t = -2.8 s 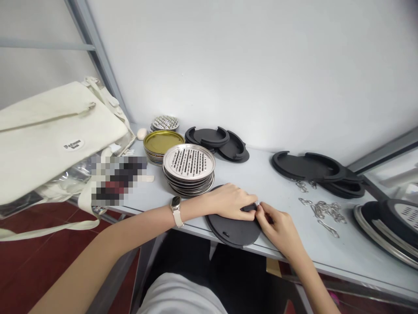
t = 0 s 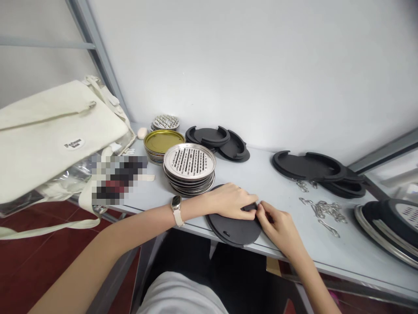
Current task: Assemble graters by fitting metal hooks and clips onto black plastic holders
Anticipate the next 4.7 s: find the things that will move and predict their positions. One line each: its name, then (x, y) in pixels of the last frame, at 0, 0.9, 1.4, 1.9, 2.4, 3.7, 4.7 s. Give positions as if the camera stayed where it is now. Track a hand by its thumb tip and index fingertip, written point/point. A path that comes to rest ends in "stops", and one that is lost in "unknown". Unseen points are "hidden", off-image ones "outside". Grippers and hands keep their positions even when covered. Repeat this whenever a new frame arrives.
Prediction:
right hand: (257, 208)/(265, 221) (257, 208)/(264, 221) (258, 210)/(268, 223) (259, 213)/(270, 227) (258, 210)/(267, 224) (258, 212)/(267, 222) (260, 209)/(269, 221)

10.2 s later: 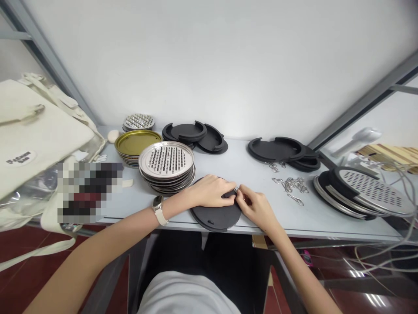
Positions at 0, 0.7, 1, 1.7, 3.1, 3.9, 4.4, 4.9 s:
left hand: (233, 197)/(228, 194) (233, 197)/(228, 195) (233, 197)/(229, 195) (233, 197)/(227, 194) (233, 199)/(227, 195) (233, 195)/(228, 193) (231, 197)/(229, 195) (234, 213)/(239, 199)

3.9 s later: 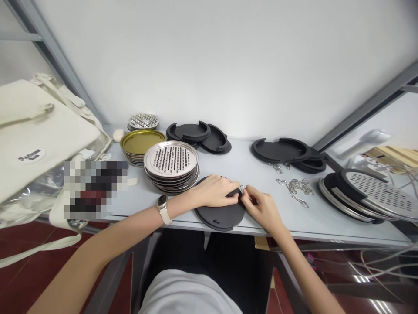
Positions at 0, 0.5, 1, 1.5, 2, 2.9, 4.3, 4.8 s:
left hand: (237, 195)/(232, 193) (235, 197)/(233, 195) (238, 213)/(243, 200) (239, 223)/(243, 206) (243, 219)/(241, 203) stops

